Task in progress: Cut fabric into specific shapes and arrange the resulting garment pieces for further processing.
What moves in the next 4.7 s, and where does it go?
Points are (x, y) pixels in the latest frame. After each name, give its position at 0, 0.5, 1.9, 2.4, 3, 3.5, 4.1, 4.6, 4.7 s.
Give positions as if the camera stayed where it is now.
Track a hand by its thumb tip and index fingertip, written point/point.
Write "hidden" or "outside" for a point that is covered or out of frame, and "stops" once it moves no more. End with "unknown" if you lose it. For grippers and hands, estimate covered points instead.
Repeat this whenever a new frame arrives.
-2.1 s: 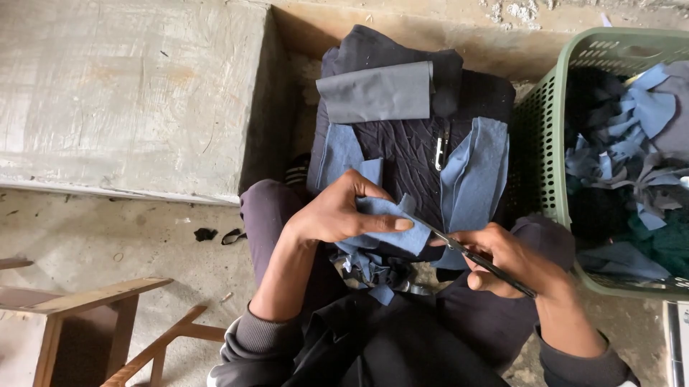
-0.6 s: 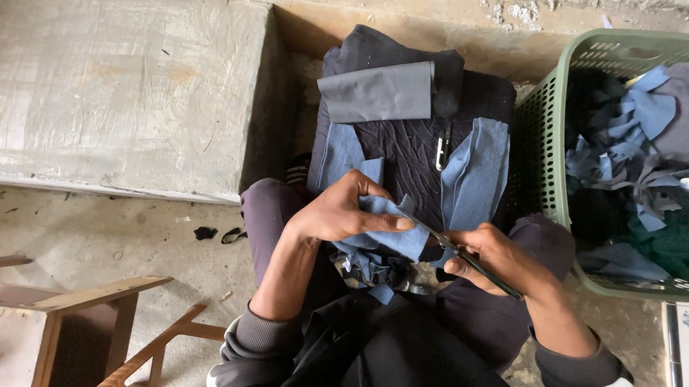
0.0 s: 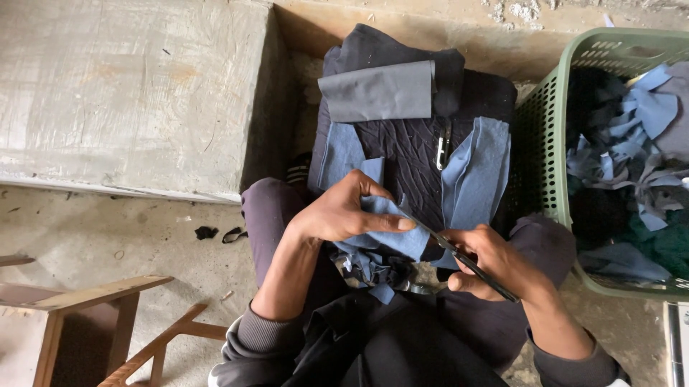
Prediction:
black-handled metal scissors: (452, 249) (450, 249) (448, 253) (447, 254) (446, 253) (443, 251) (438, 234) (421, 174) (418, 174)
large shaped blue fabric panel: (395, 230) (394, 230) (394, 233) (393, 234) (394, 232) (393, 231) (384, 230) (373, 218) (372, 217)
left hand: (404, 225)/(393, 232) (404, 224)/(389, 233) (409, 230)/(392, 237) (403, 231)/(387, 238) (405, 227)/(394, 234) (402, 227)/(387, 232) (396, 223)/(387, 231) (379, 207)/(391, 207) (375, 208)/(388, 207)
right hand: (437, 288)/(440, 266) (427, 269)/(433, 256) (441, 292)/(455, 273) (432, 294)/(454, 270) (425, 268)/(446, 267) (420, 260)/(437, 263) (418, 264)/(427, 250) (420, 185)/(431, 165) (420, 184)/(422, 165)

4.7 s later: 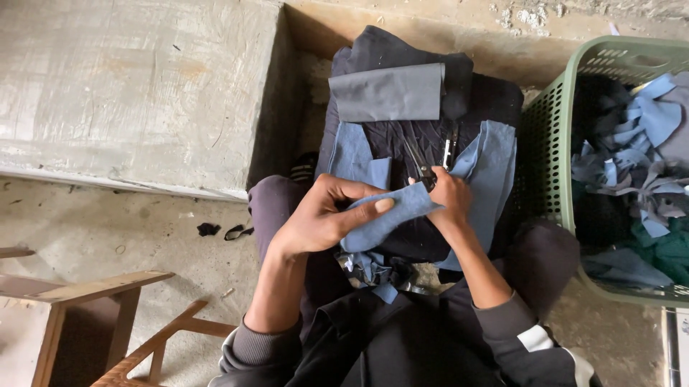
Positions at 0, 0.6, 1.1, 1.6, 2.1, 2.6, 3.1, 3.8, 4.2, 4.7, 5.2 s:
black-handled metal scissors: (426, 175) (415, 197) (418, 198) (422, 200) (430, 203) (430, 203) (430, 203) hidden hidden hidden hidden
large shaped blue fabric panel: (385, 215) (378, 185) (401, 156) (459, 167) hidden (437, 101) (463, 112) (549, 196) (445, 180) (435, 170) (472, 148)
small square blue fabric piece: (377, 172) (377, 172) (377, 172) (377, 172) (377, 172) (377, 172) (377, 172) (377, 172) (377, 172) (367, 185) (370, 184)
left hand: (388, 206)/(402, 205) (371, 173)/(383, 170) (378, 121)/(396, 122) (325, 71)/(339, 66) (419, 124)/(435, 128) (418, 38)/(436, 43) (422, 63)/(429, 55) (508, 125)/(517, 113) (429, 99)/(435, 83) (364, 168)/(356, 155) (370, 174)/(361, 175)
right hand: (426, 186)/(428, 167) (414, 197)/(425, 182) (414, 216)/(386, 182) (441, 191)/(458, 202) (415, 179)/(409, 159) (469, 101)/(483, 93) (475, 117)/(477, 118) (567, 183)/(576, 197) (469, 145)/(472, 151) (466, 146)/(475, 143) (401, 176)/(405, 169)

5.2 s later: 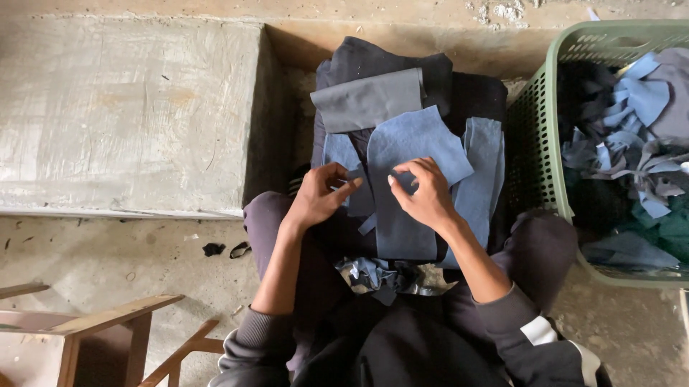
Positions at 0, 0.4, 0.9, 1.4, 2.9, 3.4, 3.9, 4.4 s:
small square blue fabric piece: (355, 193) (362, 195) (395, 188) (409, 188) (400, 172) (400, 172) hidden hidden
small curved blue fabric piece: (338, 153) (338, 153) (338, 153) (338, 153) (345, 171) (352, 171) (423, 183) (425, 181)
bunch of long blue fabric strips: (478, 188) (478, 188) (478, 188) (478, 188) (474, 192) (476, 193) (478, 194) (507, 204)
left hand: (358, 183)/(350, 184) (347, 171)/(347, 177) (371, 187)/(373, 167) (391, 205)/(386, 172) (341, 160)/(318, 147) (344, 163)/(330, 157) (406, 162)/(394, 153) (389, 177)/(382, 169)
right hand: (390, 181)/(394, 174) (394, 202)/(377, 185) (412, 204)/(416, 194) (432, 190)/(432, 183) (483, 148)/(509, 148) (483, 152)/(505, 152) (487, 150)/(492, 155) (521, 198)/(529, 175)

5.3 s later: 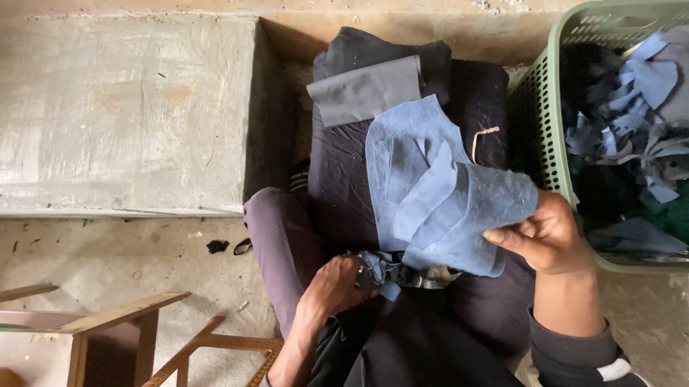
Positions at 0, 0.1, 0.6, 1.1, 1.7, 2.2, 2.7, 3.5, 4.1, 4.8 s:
black-handled metal scissors: hidden hidden hidden hidden hidden hidden hidden hidden (453, 210) (487, 228)
bunch of long blue fabric strips: (465, 215) (463, 216) (451, 220) (418, 177) (412, 188) stops
thin beige tie string: (480, 137) (480, 137) (480, 137) (480, 137) (480, 137) (476, 150) (477, 167) (439, 277) stops
left hand: (374, 294)/(365, 275) (387, 277)/(375, 238) (445, 262)/(435, 227) (412, 200)/(393, 178) (409, 257)/(377, 219) (393, 246)/(368, 219) (452, 202)/(432, 160) (408, 150)/(367, 123) (415, 147)/(382, 119) (446, 173)/(440, 139)
right hand: (492, 231)/(494, 220) (490, 231)/(516, 237) (475, 205)/(472, 184) (425, 138)/(432, 118) (420, 137)/(430, 128) (471, 140)/(476, 139) (469, 197)/(469, 193) (452, 217)/(453, 214) (484, 217)/(491, 219) (501, 261)/(504, 268)

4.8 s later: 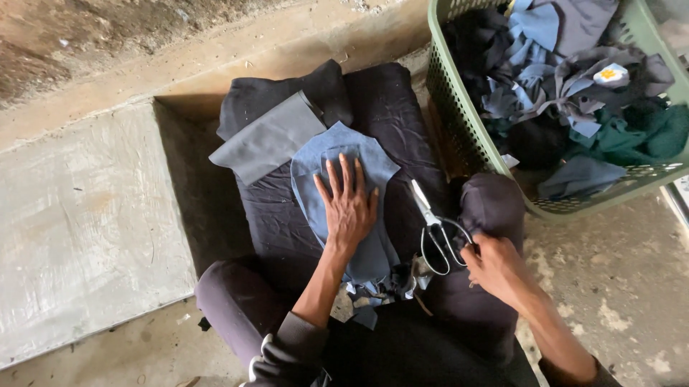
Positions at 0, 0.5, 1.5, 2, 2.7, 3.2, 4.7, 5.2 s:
black-handled metal scissors: (435, 228) (409, 164) (410, 192) stops
long blue fabric offcut: (535, 26) (535, 26) (535, 26) (541, 16) (558, 65) (557, 142) (393, 186) (351, 200)
left hand: (377, 189)/(360, 160) (388, 194)/(361, 162) (376, 194)/(362, 165) (429, 205)/(428, 188) (547, 75)/(517, 89) (530, 112)/(532, 98) (404, 176)/(381, 169) (305, 176)/(286, 191)
right hand: (458, 257)/(466, 260) (428, 189)/(429, 191) (459, 164)/(464, 163) (535, 30)/(559, 22) (540, 123)/(546, 133) (524, 201)/(522, 203) (441, 245)/(466, 279) (454, 224)/(464, 252)

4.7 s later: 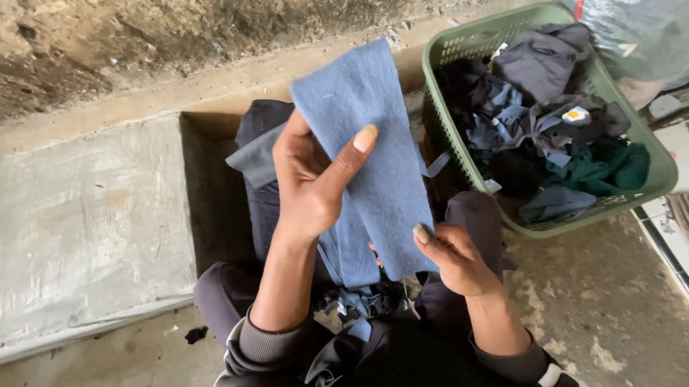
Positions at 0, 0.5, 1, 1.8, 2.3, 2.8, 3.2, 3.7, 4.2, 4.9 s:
long blue fabric offcut: (368, 151) (332, 180) (287, 192) (323, 210) (336, 220) (311, 219) (314, 207) (308, 190) (319, 191) (301, 184)
left hand: (371, 130)/(356, 123) (304, 146)/(288, 156) (266, 143)/(245, 138) (344, 247)/(339, 233) (359, 291)/(342, 300) (359, 248)/(362, 234) (352, 223)/(353, 217) (327, 188)/(334, 169) (354, 224)/(343, 211) (329, 194)/(327, 195)
right hand: (415, 232)/(437, 263) (430, 222)/(439, 248) (385, 236)/(396, 249) (407, 173)/(358, 204) (368, 182)/(355, 166) (341, 212)/(328, 199) (343, 239)/(344, 235) (339, 236)/(346, 234) (348, 188)/(360, 200) (344, 198)/(343, 193)

